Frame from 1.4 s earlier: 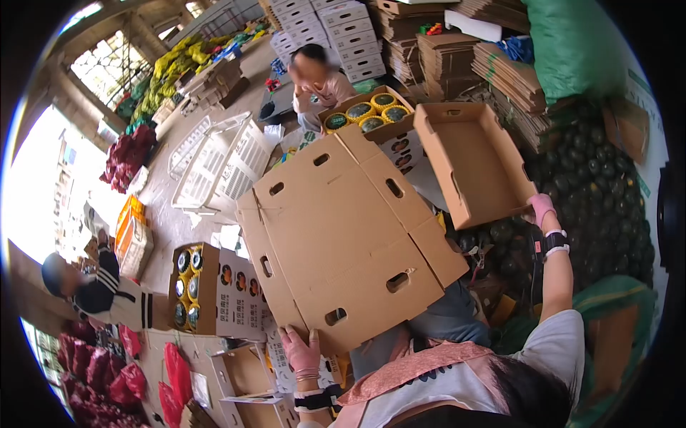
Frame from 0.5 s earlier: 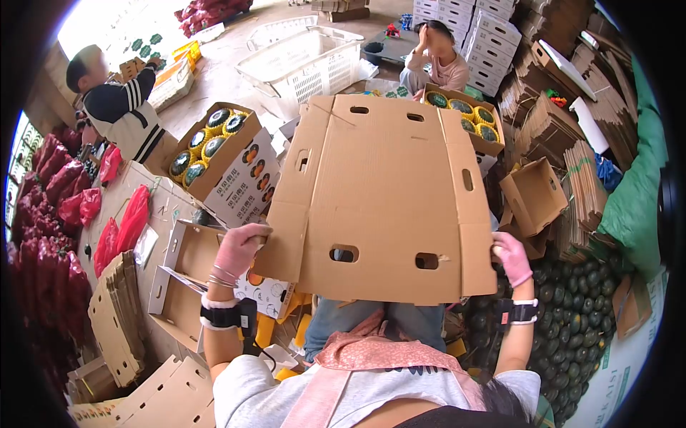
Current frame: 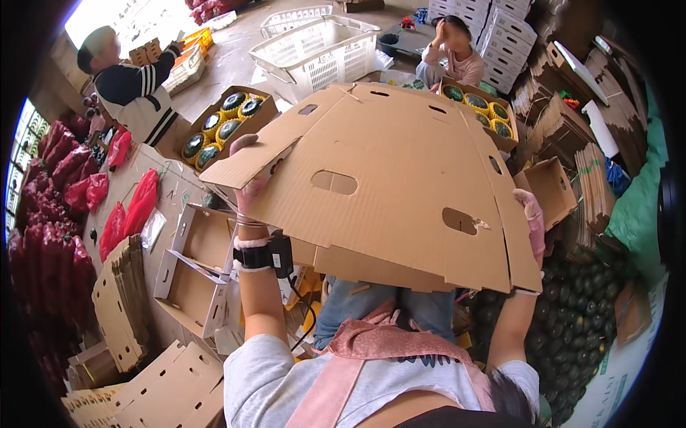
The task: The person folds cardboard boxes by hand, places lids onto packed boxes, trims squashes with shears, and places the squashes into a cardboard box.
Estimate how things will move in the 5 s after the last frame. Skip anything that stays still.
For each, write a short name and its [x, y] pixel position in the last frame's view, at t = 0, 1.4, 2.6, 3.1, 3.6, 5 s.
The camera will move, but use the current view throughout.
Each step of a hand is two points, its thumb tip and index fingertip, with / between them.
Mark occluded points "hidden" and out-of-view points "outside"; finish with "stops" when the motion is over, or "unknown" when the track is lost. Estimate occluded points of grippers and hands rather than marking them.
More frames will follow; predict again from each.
brown cardboard tray box: [391, 182] [422, 203] [405, 250] [402, 251] [416, 249] [403, 275]
left hand: [264, 158]/[256, 138] [374, 279]/[377, 253] [353, 336]/[364, 322] [352, 179]/[344, 164] [342, 198]/[353, 179] [371, 227]/[377, 207]
right hand: [528, 203]/[518, 187] [441, 282]/[468, 253] [431, 346]/[420, 328] [453, 195]/[455, 192] [494, 216]/[495, 210] [459, 237]/[460, 214]

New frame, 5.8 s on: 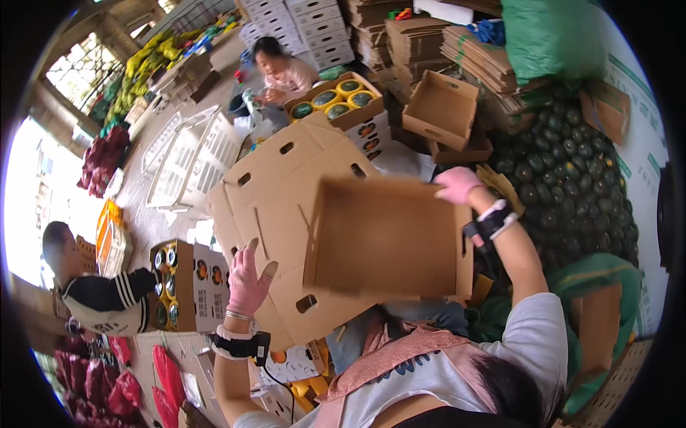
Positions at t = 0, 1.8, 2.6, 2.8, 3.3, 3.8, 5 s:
brown cardboard tray box: [388, 238] [416, 91] stops
brown cardboard tray box: [289, 209] [233, 182] [325, 279] [326, 256] [339, 284] [358, 276] [342, 295]
left hand: [277, 267]/[252, 239] [152, 285]/[154, 267] [276, 380]/[292, 359] [302, 329]/[282, 319] [355, 368]/[360, 349] [277, 284]/[275, 270] [256, 286]/[254, 282]
right hand: [438, 195]/[441, 188] [393, 83]/[387, 72] [447, 268]/[443, 273] [416, 261]/[424, 245] [423, 333]/[413, 323] [389, 195]/[381, 187] [384, 206]/[385, 189]

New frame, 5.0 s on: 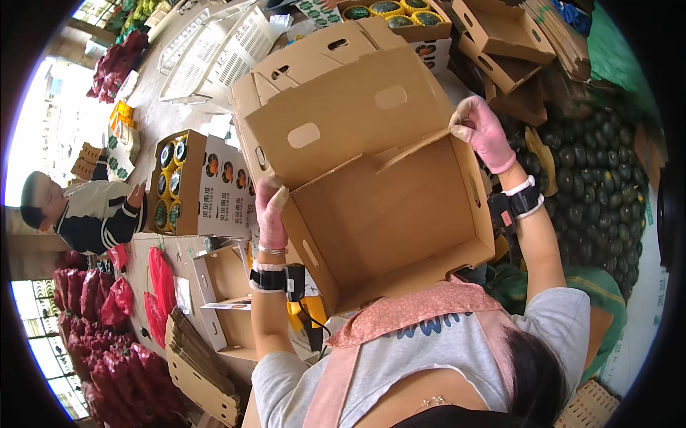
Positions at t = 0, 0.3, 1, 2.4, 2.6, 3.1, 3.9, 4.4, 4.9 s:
brown cardboard tray box: [381, 214] [396, 222] [397, 218] [402, 214] [413, 176] [506, 14] stops
brown cardboard tray box: [316, 59] [316, 59] [316, 59] [316, 59] [316, 59] [316, 59] [358, 144] [356, 148] [360, 165]
left hand: [281, 187]/[279, 181] [310, 235]/[310, 202] [345, 214]/[331, 164] [395, 222]/[391, 215] [389, 192]/[384, 190] [261, 274]/[242, 274] [252, 210]/[262, 206] [256, 215]/[263, 210] [204, 240]/[195, 226]
right hand: [453, 129]/[459, 111] [477, 139]/[470, 146] [414, 182]/[393, 135] [455, 149]/[456, 142] [488, 134]/[483, 122] [524, 79]/[524, 74] [461, 119]/[467, 119] [478, 131]/[470, 128] [519, 120]/[506, 95]

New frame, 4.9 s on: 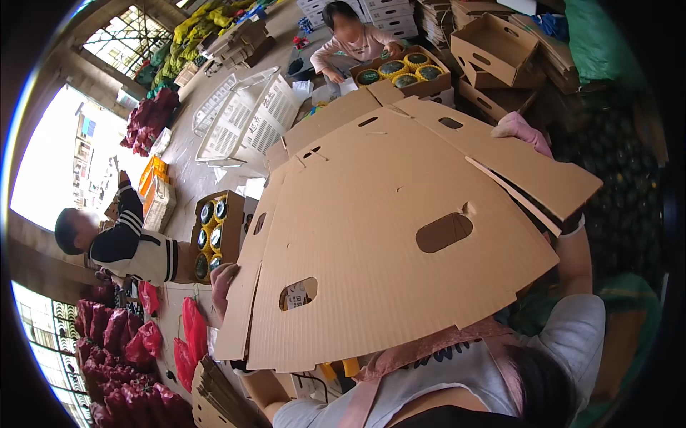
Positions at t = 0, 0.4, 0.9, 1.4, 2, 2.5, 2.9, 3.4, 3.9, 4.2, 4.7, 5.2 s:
brown cardboard tray box: [381, 219] [378, 237] [398, 239] [398, 241] [385, 249] [387, 238] [393, 229] [371, 227] [383, 230] [389, 233] [387, 231] [389, 240]
left hand: [248, 282]/[240, 270] [281, 293]/[282, 292] [347, 336]/[345, 335] [335, 351]/[333, 329] [341, 331]/[342, 322] [356, 302]/[359, 303] [278, 318]/[271, 317] [292, 325]/[326, 291] [348, 306]/[331, 298] [387, 313]/[387, 289] [397, 322]/[400, 296] [308, 230]/[301, 220]
right hand: [504, 155]/[492, 135] [493, 220]/[498, 214] [478, 276]/[496, 229] [498, 273]/[491, 265] [547, 258]/[543, 238] [506, 233]/[506, 227] [507, 214]/[500, 219] [508, 272]/[497, 260] [486, 261]/[494, 263] [458, 303]/[451, 271] [471, 289]/[468, 284] [475, 286]/[484, 271]

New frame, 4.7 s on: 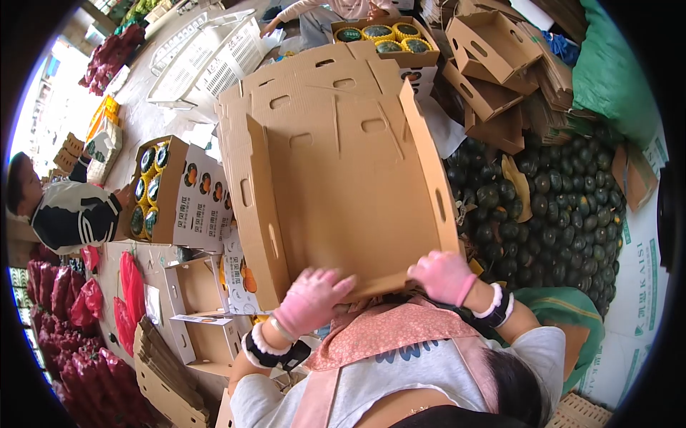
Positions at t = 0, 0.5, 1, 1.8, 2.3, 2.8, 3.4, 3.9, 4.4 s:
brown cardboard tray box: [352, 209] [346, 219] [360, 236] [364, 239] [366, 235] [363, 236] [365, 242] stops
left hand: [344, 304]/[349, 276] [253, 190]/[246, 176] [261, 211]/[270, 201] [272, 202]/[282, 193] [267, 185]/[264, 183] [262, 194]/[276, 184] [274, 243]/[276, 208] [307, 239]/[299, 196] [308, 221]/[298, 196]
right hand: [425, 277]/[422, 271] [434, 278]/[444, 263] [419, 163]/[410, 158] [428, 152]/[426, 150] [424, 153]/[423, 154] [430, 154]/[427, 155] [452, 153]/[433, 158] [396, 205]/[387, 165] [394, 175]/[389, 165]

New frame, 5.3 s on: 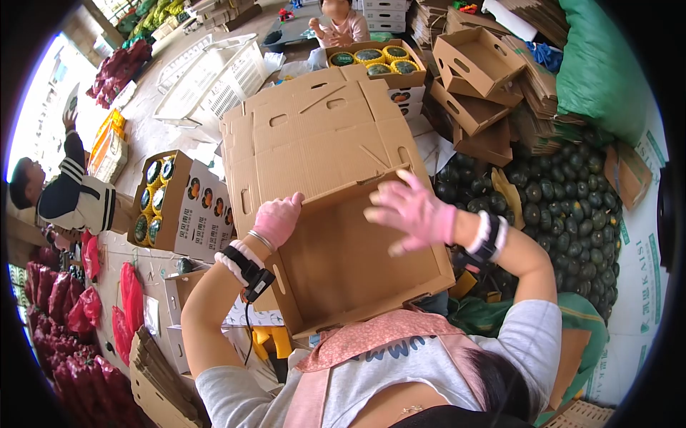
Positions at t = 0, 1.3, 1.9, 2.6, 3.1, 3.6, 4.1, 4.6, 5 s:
brown cardboard tray box: [359, 255] [479, 36] stops
brown cardboard tray box: [319, 141] [319, 141] [326, 185] [337, 195] [342, 216] [335, 215] [332, 213] [330, 186] [339, 220]
left hand: [291, 209]/[294, 199] [271, 260]/[250, 247] [272, 256]/[242, 242] [214, 253]/[205, 233] [174, 255]/[190, 235] [173, 243]/[188, 229] [242, 342]/[266, 303] [299, 263]/[298, 243] [326, 320]/[335, 306]
right hand: [396, 251]/[374, 213] [430, 170]/[443, 151] [437, 145]/[447, 128] [505, 166]/[465, 155] [506, 204]/[486, 173] [494, 175]/[480, 163] [445, 287]/[440, 281] [394, 248]/[409, 210] [403, 300]/[395, 289]

